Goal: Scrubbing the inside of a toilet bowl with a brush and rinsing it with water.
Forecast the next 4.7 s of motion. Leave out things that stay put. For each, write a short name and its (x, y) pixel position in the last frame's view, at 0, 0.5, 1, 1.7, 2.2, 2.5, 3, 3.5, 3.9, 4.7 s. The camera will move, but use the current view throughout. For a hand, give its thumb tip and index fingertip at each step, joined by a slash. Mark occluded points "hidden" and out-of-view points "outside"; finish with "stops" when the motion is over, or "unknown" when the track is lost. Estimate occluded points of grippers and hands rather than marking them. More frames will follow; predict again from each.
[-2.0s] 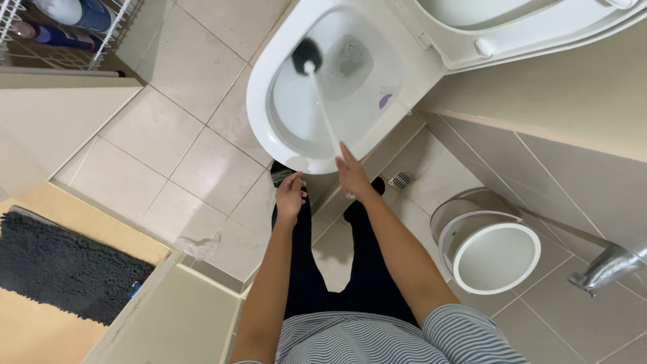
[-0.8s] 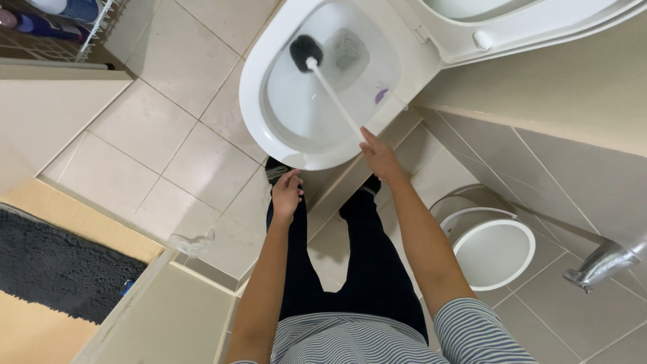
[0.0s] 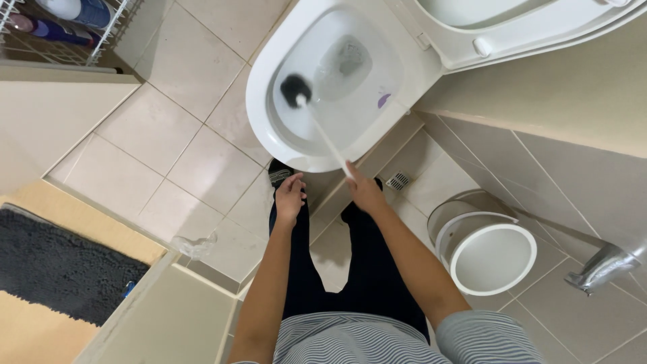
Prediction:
toilet brush with white handle and black head: (320, 129) (350, 138) (353, 146) (356, 144) (348, 129) (332, 142) (326, 77) (358, 89) (380, 101) (346, 91)
left hand: (299, 181)/(303, 176) (299, 183)/(303, 177) (293, 178)/(296, 172) (266, 167)/(274, 162) (265, 164)/(273, 160) (262, 163)/(270, 158) (263, 150)/(272, 145) (242, 130)/(251, 129) (194, 105)/(205, 102) (238, 86)/(248, 87)
right hand: (347, 180)/(349, 160) (385, 180)/(379, 161) (384, 172)/(374, 156) (361, 169)/(365, 170) (351, 165)/(358, 147) (334, 180)/(342, 164) (331, 128)/(337, 111) (345, 130)/(356, 125) (363, 118)/(371, 119) (331, 111)/(338, 111)

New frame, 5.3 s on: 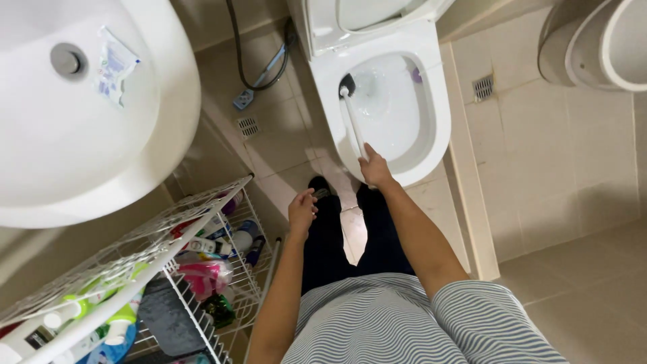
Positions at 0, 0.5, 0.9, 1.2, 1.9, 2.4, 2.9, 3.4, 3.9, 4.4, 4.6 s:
toilet brush with white handle and black head: (355, 122) (383, 111) (361, 154) (416, 155) (412, 140) (396, 112) (407, 158) (412, 159) (399, 175) (364, 178) (399, 176)
left hand: (309, 194)/(313, 189) (309, 196)/(313, 192) (312, 192)/(317, 188) (316, 191)/(320, 188) (318, 189)/(321, 185) (316, 190)/(319, 187) (316, 189)/(320, 186) (321, 189)/(325, 185) stops
right hand: (361, 158)/(367, 141) (378, 139)/(386, 132) (383, 196)/(383, 179) (433, 194)/(436, 174) (414, 181)/(421, 166) (396, 154)/(404, 138) (420, 200)/(423, 184) (413, 200)/(418, 185) (402, 213)/(408, 198) (378, 218)/(382, 200) (408, 210)/(413, 194)

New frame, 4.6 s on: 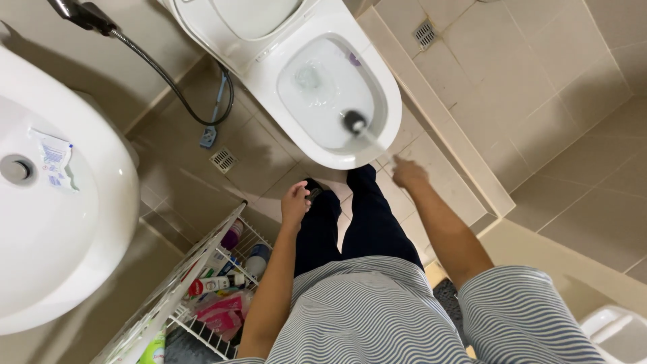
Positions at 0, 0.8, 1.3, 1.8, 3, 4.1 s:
toilet brush with white handle and black head: (374, 142) (342, 165) (343, 165) (389, 129) (383, 152) (356, 175)
right hand: (394, 171)/(395, 153) (364, 194)/(362, 178) (354, 201)/(358, 180) (393, 174)/(395, 153) (378, 193)/(384, 180) (358, 208)/(361, 191)

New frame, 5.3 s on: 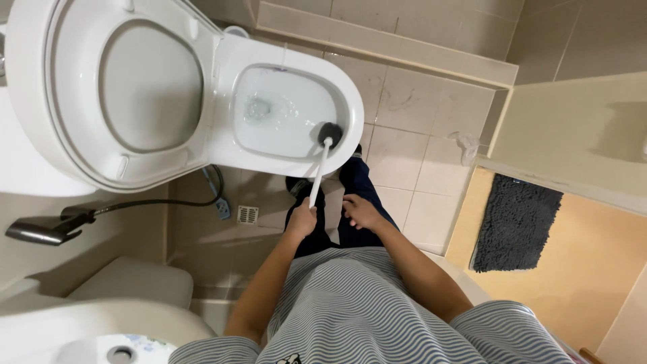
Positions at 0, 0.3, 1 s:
toilet brush with white handle and black head: (321, 168) (313, 125) (334, 141)
left hand: (314, 205)/(311, 200) (308, 161)/(301, 153) (329, 175)/(322, 165)
right hand: (343, 204)/(342, 198) (355, 200)/(358, 194) (371, 203)/(372, 200)

